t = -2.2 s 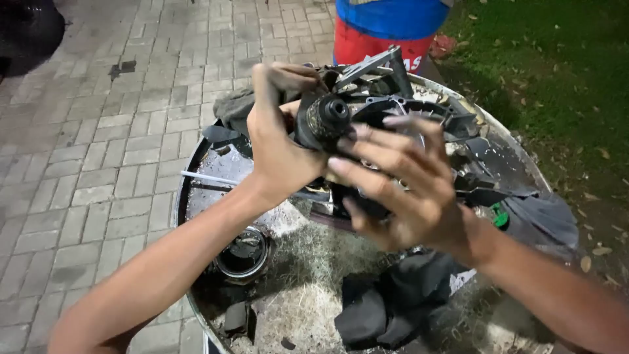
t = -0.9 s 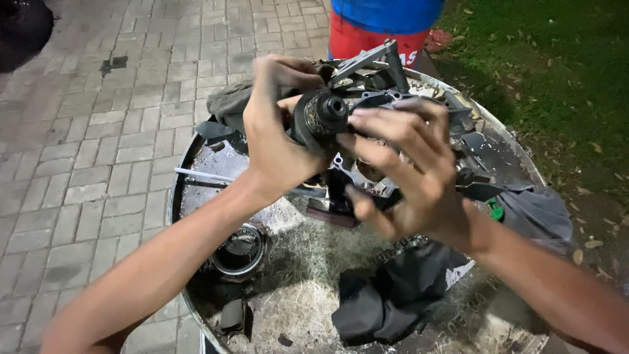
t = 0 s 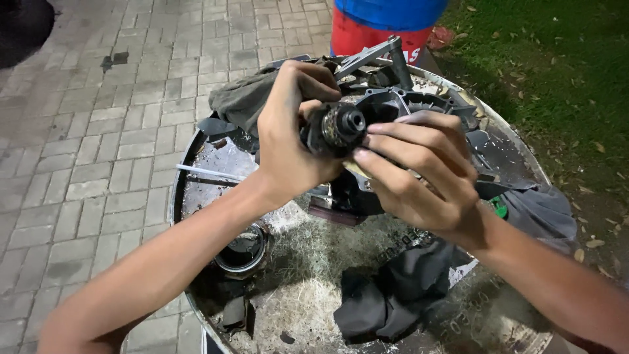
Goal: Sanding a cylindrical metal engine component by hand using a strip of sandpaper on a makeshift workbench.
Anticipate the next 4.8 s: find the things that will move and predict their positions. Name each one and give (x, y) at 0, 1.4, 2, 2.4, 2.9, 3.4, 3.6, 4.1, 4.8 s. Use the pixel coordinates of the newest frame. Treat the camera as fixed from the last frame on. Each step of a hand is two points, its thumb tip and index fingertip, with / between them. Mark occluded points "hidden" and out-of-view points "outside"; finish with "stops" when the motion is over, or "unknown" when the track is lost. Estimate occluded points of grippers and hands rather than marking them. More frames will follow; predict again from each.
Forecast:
dark cylindrical metal engine component: (330, 131) (332, 129) (329, 123) (327, 122) (328, 123) (323, 118) (324, 122) stops
strip of sandpaper: (356, 167) (359, 155) (353, 152) (351, 153) (350, 151) (343, 155) (360, 144) (355, 146) (352, 148)
left hand: (341, 136)/(329, 96) (337, 138)/(338, 91) (339, 130)/(315, 83) (338, 123)/(307, 70) (340, 125)/(312, 76) (330, 112)/(305, 81) (345, 125)/(329, 92) (335, 127)/(325, 90) (337, 125)/(347, 90)
right hand: (359, 157)/(359, 155) (359, 152)/(359, 155) (351, 153)/(357, 159) (358, 164)/(349, 162) (355, 172)/(346, 162) (354, 165)/(345, 163) (367, 151)/(359, 150) (358, 159)/(353, 158) (353, 165)/(347, 161)

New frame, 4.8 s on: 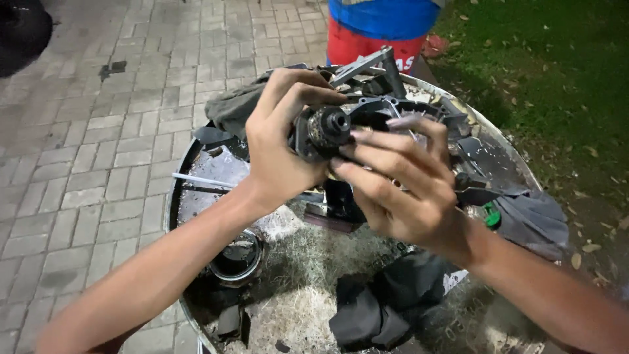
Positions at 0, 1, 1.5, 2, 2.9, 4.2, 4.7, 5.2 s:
dark cylindrical metal engine component: (320, 133) (285, 103) (258, 108) (255, 104) (256, 85) (296, 141) (317, 177) (307, 179)
strip of sandpaper: (344, 157) (370, 145) (409, 124) (391, 140) (391, 146) (367, 189) (365, 192) (361, 193)
left hand: (329, 135)/(338, 101) (335, 117)/(309, 115) (291, 138)/(269, 88) (298, 124)/(272, 116) (291, 81)/(278, 97) (351, 156)/(338, 164) (346, 97)/(361, 122) (264, 114)/(310, 123)
right hand: (345, 174)/(339, 170) (366, 144)/(358, 142) (396, 126)/(408, 121) (362, 144)/(388, 147) (367, 143)/(388, 161) (323, 215)/(324, 176) (324, 220)/(324, 178) (320, 216)/(324, 188)

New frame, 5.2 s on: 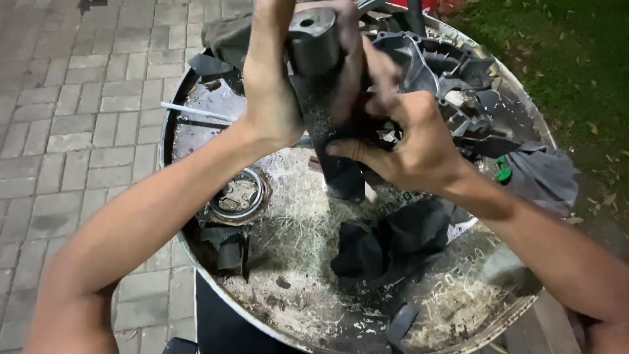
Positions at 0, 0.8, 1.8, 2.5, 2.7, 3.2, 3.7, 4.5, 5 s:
dark cylindrical metal engine component: (323, 103) (269, 98) (259, 99) (265, 100) (262, 97) (267, 96) (261, 95) (255, 97) (244, 99)
strip of sandpaper: (378, 128) (331, 176) (323, 186) (318, 196) (319, 196) (321, 190) (316, 175) (322, 177) (322, 175)
left hand: outside/(335, 26) (309, 78)/(314, 83) (299, 85)/(293, 38) (310, 96)/(302, 29) (305, 96)/(303, 28) (324, 72)/(291, 48) (304, 75)/(291, 41) (298, 75)/(300, 71) (282, 87)/(252, 106)
right hand: (332, 152)/(337, 122) (335, 188)/(312, 171) (303, 202)/(292, 197) (304, 207)/(292, 202) (303, 208)/(293, 205) (305, 200)/(295, 193) (305, 190)/(298, 189) (300, 183)/(297, 185) (301, 183)/(306, 188)

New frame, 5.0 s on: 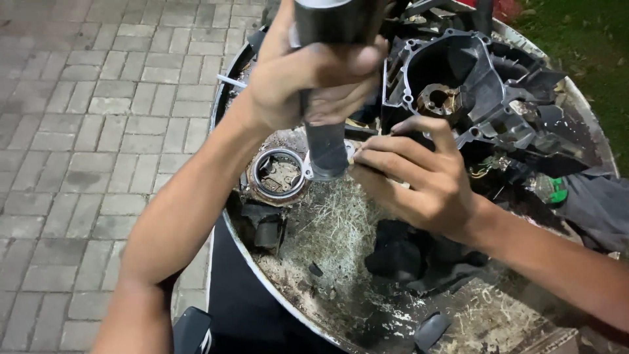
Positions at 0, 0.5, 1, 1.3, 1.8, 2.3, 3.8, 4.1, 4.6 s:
dark cylindrical metal engine component: (330, 74) (310, 85) (306, 86) (308, 91) (321, 85) (331, 83) (280, 76) (281, 80) (283, 85)
strip of sandpaper: (374, 167) (366, 157) (369, 170) (362, 167) (369, 162) (361, 176) (357, 156) (354, 154) (356, 139)
left hand: (375, 66)/(334, 82) (327, 84)/(325, 72) (323, 93)/(338, 62) (328, 99)/(344, 79) (335, 94)/(311, 84) (362, 92)/(364, 80) (338, 128)/(307, 121) (337, 133)/(312, 122) (338, 136)/(331, 109)
right hand: (350, 172)/(355, 177) (348, 177)/(353, 177) (342, 191)/(346, 186) (350, 174)/(353, 171) (355, 176)/(356, 172) (340, 182)/(340, 180) (352, 185)/(338, 175) (343, 178)/(341, 175) (348, 164)/(343, 163)

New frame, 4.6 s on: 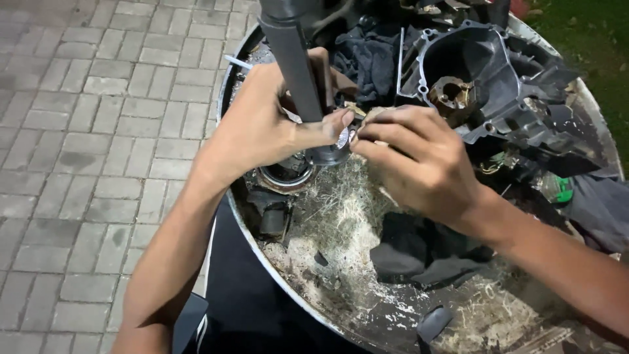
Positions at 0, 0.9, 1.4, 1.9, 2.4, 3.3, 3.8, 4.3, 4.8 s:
dark cylindrical metal engine component: (297, 67) (299, 69) (298, 66) (301, 70) (303, 70) (310, 75) (303, 75) (293, 65) (293, 69)
strip of sandpaper: (368, 128) (370, 130) (372, 141) (368, 141) (371, 127) (374, 128) (367, 128) (378, 116) (369, 128)
left hand: (352, 122)/(345, 95) (353, 116)/(350, 86) (353, 115)/(345, 89) (354, 113)/(346, 93) (351, 113)/(336, 104) (357, 116)/(340, 104) (353, 115)/(342, 110) (344, 113)/(326, 112) (343, 124)/(326, 117)
right hand: (358, 153)/(353, 152) (351, 160)/(355, 160) (348, 170)/(349, 168) (347, 169)/(349, 169) (349, 164)/(354, 165) (355, 162)/(356, 164) (360, 153)/(358, 150) (355, 154)/(358, 150) (354, 162)/(350, 166)

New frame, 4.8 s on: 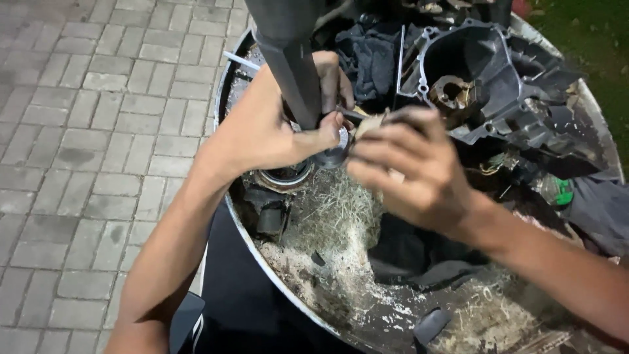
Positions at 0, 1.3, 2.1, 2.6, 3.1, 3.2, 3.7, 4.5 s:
dark cylindrical metal engine component: (294, 69) (321, 77) (292, 81) (297, 81) (311, 82) (314, 81) (319, 82) (308, 94)
left hand: (343, 125)/(326, 118) (364, 119)/(329, 121) (352, 117)/(336, 108) (348, 120)/(332, 109) (358, 120)/(334, 116) (361, 120)/(334, 120) (359, 123)/(333, 124) (358, 129)/(338, 128)
right hand: (354, 164)/(351, 167) (354, 154)/(359, 160) (371, 147)/(361, 144) (352, 158)/(355, 160) (361, 161)/(353, 167) (360, 159)/(357, 162) (358, 156)/(358, 162) (365, 145)/(360, 143)

